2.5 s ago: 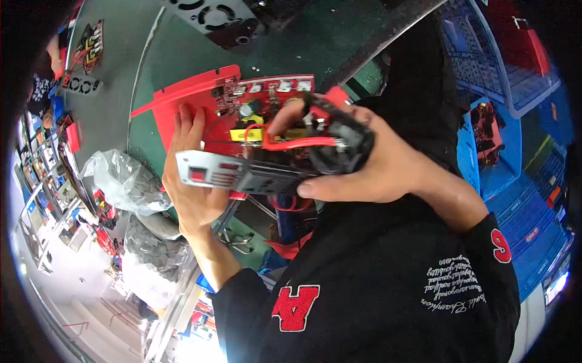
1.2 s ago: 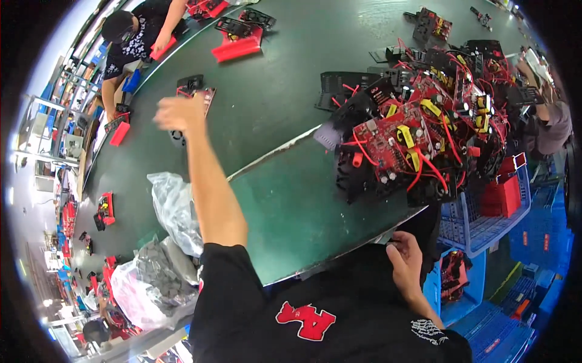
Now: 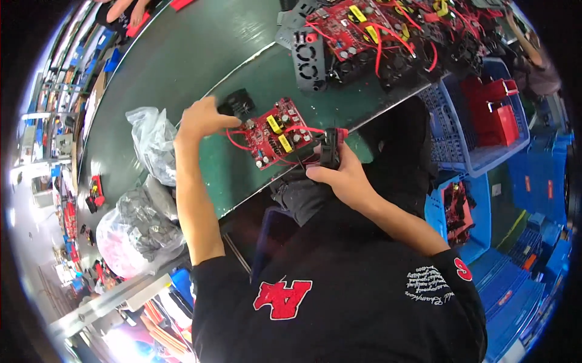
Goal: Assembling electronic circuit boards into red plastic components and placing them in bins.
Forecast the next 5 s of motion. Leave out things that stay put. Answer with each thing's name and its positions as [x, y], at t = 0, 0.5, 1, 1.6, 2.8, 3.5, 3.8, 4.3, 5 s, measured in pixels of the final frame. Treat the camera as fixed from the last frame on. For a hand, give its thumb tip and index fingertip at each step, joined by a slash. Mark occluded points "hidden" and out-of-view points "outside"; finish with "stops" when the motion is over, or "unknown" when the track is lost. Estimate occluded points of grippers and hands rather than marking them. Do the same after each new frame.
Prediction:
red circuit board with black end panels: [276, 133] [282, 141] [330, 135] [471, 208] [427, 179] [413, 181] [409, 178] [404, 174] [382, 199]
red housing shell: hidden hidden [528, 109] [515, 97] [259, 140] [255, 148] [256, 146] [256, 151] [260, 136]
left hand: [233, 119]/[221, 102] [266, 146]/[252, 114] [364, 156]/[358, 136] [504, 91]/[501, 80] [264, 180]/[264, 171] [225, 161]/[213, 165] [228, 163]/[214, 163] [228, 168]/[207, 172] [237, 102]/[234, 94]
right hand: [312, 169]/[319, 144] [308, 167]/[310, 143] [390, 206]/[400, 151] [479, 237]/[479, 214] [464, 188]/[443, 157] [455, 184]/[426, 160] [450, 182]/[421, 159] [449, 178]/[418, 150] [436, 201]/[408, 173]

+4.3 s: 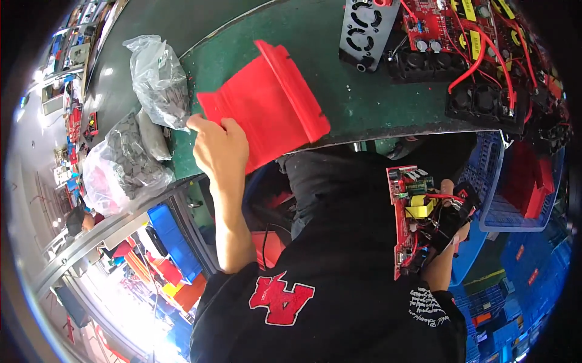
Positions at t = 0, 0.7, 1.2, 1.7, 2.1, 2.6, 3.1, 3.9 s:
red circuit board with black end panels: [416, 218] [383, 224] [357, 161] [349, 134] [348, 135] [344, 129] [342, 123] [323, 113]
red housing shell: [264, 107] [272, 94] [275, 94] [273, 97] [275, 99] [272, 94] [271, 89] [273, 85]
left hand: [225, 120]/[202, 118] [256, 44]/[254, 34] [262, 67]/[282, 39] [266, 105]/[282, 71] [267, 104]/[283, 74] [266, 110]/[281, 78] [260, 114]/[278, 78] [273, 109]/[277, 76]
right hand: [456, 241]/[445, 191] [430, 256]/[421, 209] [385, 227]/[395, 163] [355, 195]/[381, 144] [351, 196]/[377, 147] [348, 196]/[361, 147] [344, 199]/[356, 143] [321, 184]/[345, 120]

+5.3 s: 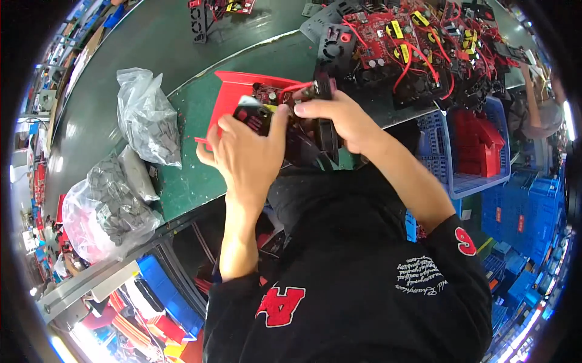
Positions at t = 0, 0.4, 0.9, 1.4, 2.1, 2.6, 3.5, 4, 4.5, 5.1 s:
red circuit board with black end panels: [277, 111] [266, 120] [260, 112] [245, 97] [253, 3] outside stops
red housing shell: [241, 104] [253, 122] [252, 115] [254, 99] [256, 4] outside stops
red circuit board with black end panels: [233, 5] [233, 5] [233, 5] [233, 5] [233, 5] [186, 2] [279, 125] [274, 143] [300, 154] [301, 139]
left hand: [271, 115]/[235, 122] [240, 79]/[233, 93] [194, 128]/[201, 133] [242, 126]/[250, 128] [259, 11]/[260, 17] [189, 32]/[168, 23] [286, 155]/[264, 110] [224, 157]/[196, 137] [252, 155]/[208, 148] [253, 167]/[269, 161]
right hand: [299, 108]/[292, 100] [310, 107]/[299, 106] [283, 102]/[278, 107] [267, 114]/[276, 78] [387, 149]/[394, 133] [384, 144]/[389, 133] [301, 114]/[318, 88] [287, 88]/[284, 86] [292, 112]/[305, 79] [270, 178]/[311, 104]

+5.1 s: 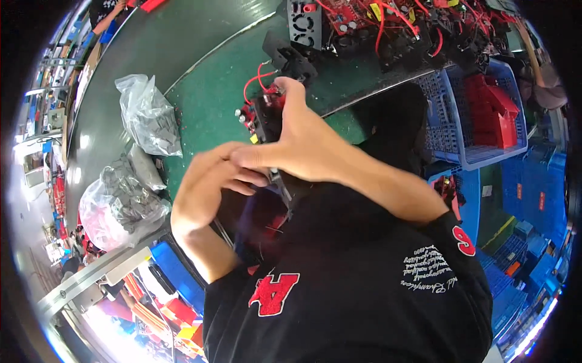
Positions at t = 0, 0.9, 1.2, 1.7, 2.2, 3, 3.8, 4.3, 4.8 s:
red circuit board with black end panels: [259, 116] [279, 102] [291, 98] [309, 112] [490, 155] [460, 203] [440, 145] [384, 162] [382, 155]
red housing shell: hidden hidden hidden hidden [530, 124] [490, 84] [255, 90] [255, 105] [240, 101]
left hand: [230, 150]/[248, 142] [239, 110]/[231, 108] [289, 110]/[253, 75] [286, 140]/[268, 118] [438, 131]/[434, 125] [506, 99]/[504, 95] [207, 110]/[214, 115] [238, 82]/[217, 71] [207, 118]/[195, 123]
right hand: [242, 158]/[287, 83] [311, 107]/[301, 103] [297, 132]/[315, 106] [299, 165]/[321, 120] [449, 194]/[448, 150] [476, 179]/[469, 170] [468, 146]/[454, 139] [433, 185]/[416, 144] [432, 178]/[411, 136]

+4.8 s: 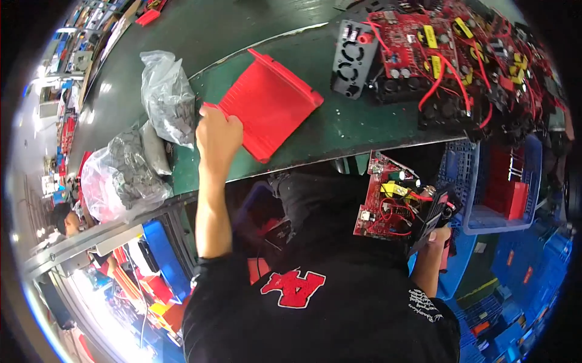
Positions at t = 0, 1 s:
red circuit board with black end panels: [391, 198] [365, 188]
red housing shell: [266, 105] [272, 123]
left hand: [228, 116]/[215, 115] [258, 89]/[259, 77]
right hand: [430, 239]/[425, 190] [407, 226]/[399, 179]

